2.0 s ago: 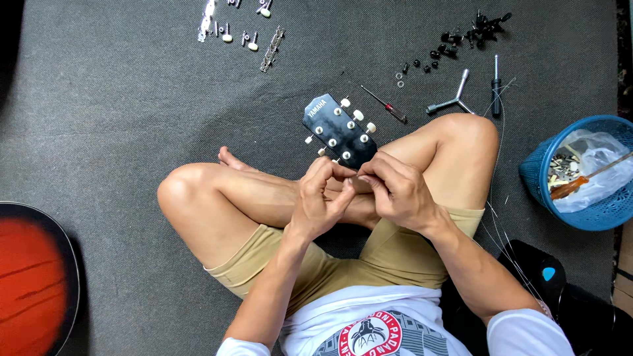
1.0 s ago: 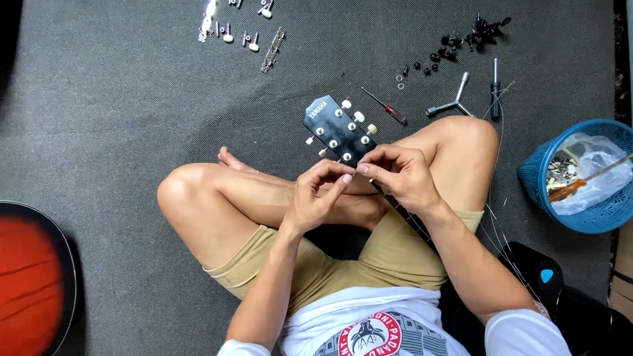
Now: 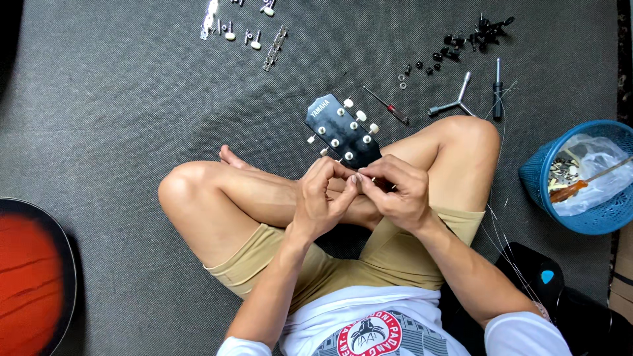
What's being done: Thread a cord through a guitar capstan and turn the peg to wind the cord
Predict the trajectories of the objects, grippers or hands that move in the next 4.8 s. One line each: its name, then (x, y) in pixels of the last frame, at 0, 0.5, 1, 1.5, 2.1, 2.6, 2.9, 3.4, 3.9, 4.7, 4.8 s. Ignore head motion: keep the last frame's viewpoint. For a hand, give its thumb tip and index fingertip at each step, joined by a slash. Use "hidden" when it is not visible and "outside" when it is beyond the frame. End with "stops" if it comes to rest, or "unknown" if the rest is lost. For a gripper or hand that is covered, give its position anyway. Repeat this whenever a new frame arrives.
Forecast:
thin metal guitar string: (356, 174) (357, 153) (355, 150) (355, 155) (357, 153) (353, 154) (353, 153) (349, 157) (356, 151) (347, 158) (345, 159)
left hand: (354, 176)/(353, 178) (337, 163)/(338, 148) (350, 158)/(349, 149) (353, 161)/(350, 160) (328, 158)/(330, 148) (346, 161)/(346, 154) (346, 161)/(346, 154) (344, 161)/(344, 159) (342, 164)/(340, 164) (337, 168)/(336, 170) (338, 168)/(339, 171)
right hand: (358, 173)/(357, 173) (365, 146)/(361, 151) (364, 143)/(361, 149) (373, 158)/(358, 151) (368, 159)/(366, 155) (364, 155)/(361, 156) (363, 152)/(362, 157) (363, 152)/(357, 155) (367, 158)/(363, 152) (357, 160)/(352, 157) (356, 161)/(350, 157)

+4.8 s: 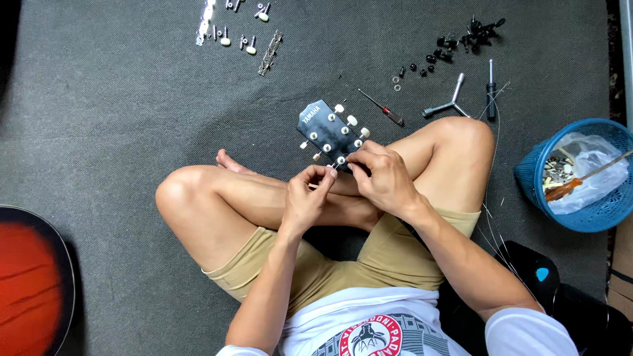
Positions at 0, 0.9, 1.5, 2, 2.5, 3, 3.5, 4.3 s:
thin metal guitar string: (341, 162) (345, 162) (344, 161) (343, 163) (346, 167) (363, 182) (345, 167) (360, 180)
left hand: (335, 172)/(335, 175) (341, 160)/(332, 167) (321, 162)/(325, 166) (327, 167)/(325, 171) (337, 170)/(333, 173) (336, 167)/(333, 173) (336, 169)/(332, 174) (335, 175)/(333, 177)
right hand: (352, 165)/(347, 160) (353, 164)/(348, 160) (351, 162)/(347, 159) (349, 163)/(346, 161) (355, 175)/(353, 163) (383, 194)/(381, 187) (348, 164)/(348, 165) (374, 162)/(371, 160)

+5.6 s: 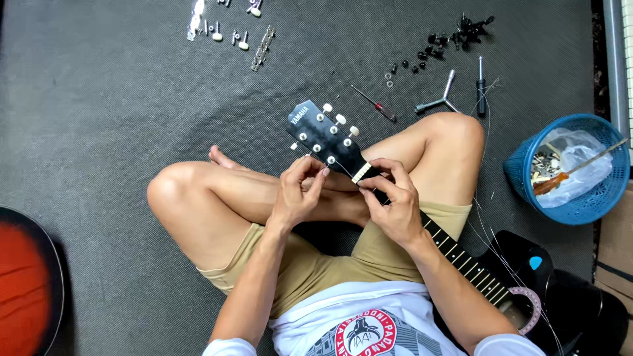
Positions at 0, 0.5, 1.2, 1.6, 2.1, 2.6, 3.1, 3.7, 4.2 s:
thin metal guitar string: (351, 177) (335, 164) (368, 191) (381, 206) (381, 206) (381, 206) (381, 206) (334, 166) (331, 169)
left hand: (326, 170)/(325, 173) (329, 171)/(328, 173) (308, 164)/(319, 173) (315, 162)/(327, 178) (318, 167)/(324, 174) (317, 169)/(322, 170) (323, 169)/(321, 170) (322, 171)/(318, 166) (316, 166)/(324, 172)
right hand: (363, 188)/(361, 184) (338, 168)/(336, 160) (384, 155)/(378, 139) (398, 137)/(391, 131) (398, 138)/(391, 132) (398, 138)/(391, 132) (398, 138)/(391, 132) (339, 165)/(336, 162) (338, 165)/(332, 162)

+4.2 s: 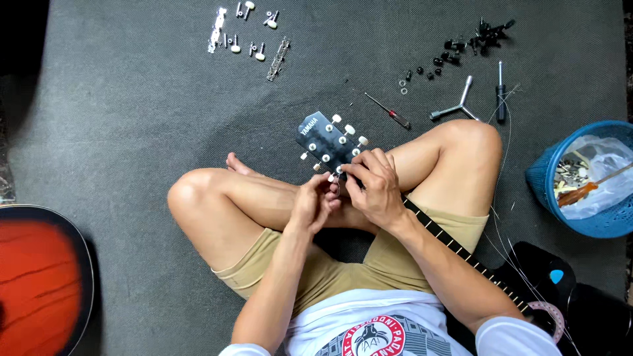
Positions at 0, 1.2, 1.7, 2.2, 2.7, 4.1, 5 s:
thin metal guitar string: (343, 176) (343, 181) (343, 178) (345, 181) (343, 176) (354, 181) (355, 182)
left hand: (329, 173)/(336, 178) (327, 171)/(335, 185) (333, 179)/(329, 173) (322, 173)/(327, 189) (326, 172)/(338, 188) (326, 170)/(335, 185) (325, 171)/(329, 183)
right hand: (349, 173)/(343, 170) (351, 176)/(343, 173) (352, 176)/(344, 174) (353, 177)/(342, 175) (348, 179)/(344, 173) (344, 162)/(343, 154) (341, 160)/(345, 153)

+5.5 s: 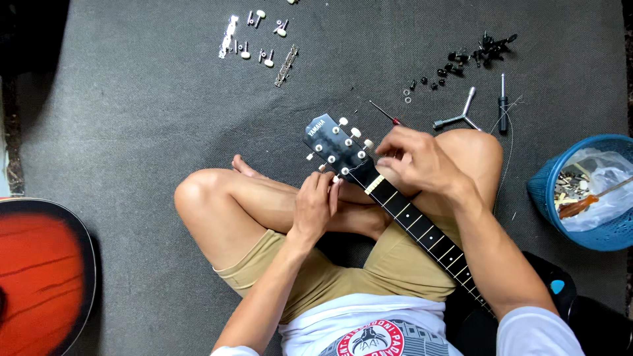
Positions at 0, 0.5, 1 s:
left hand: (340, 182)/(334, 175) (334, 173)/(341, 188) (340, 183)/(332, 176)
right hand: (379, 164)/(377, 154) (361, 160)/(357, 166) (346, 164)/(352, 161)

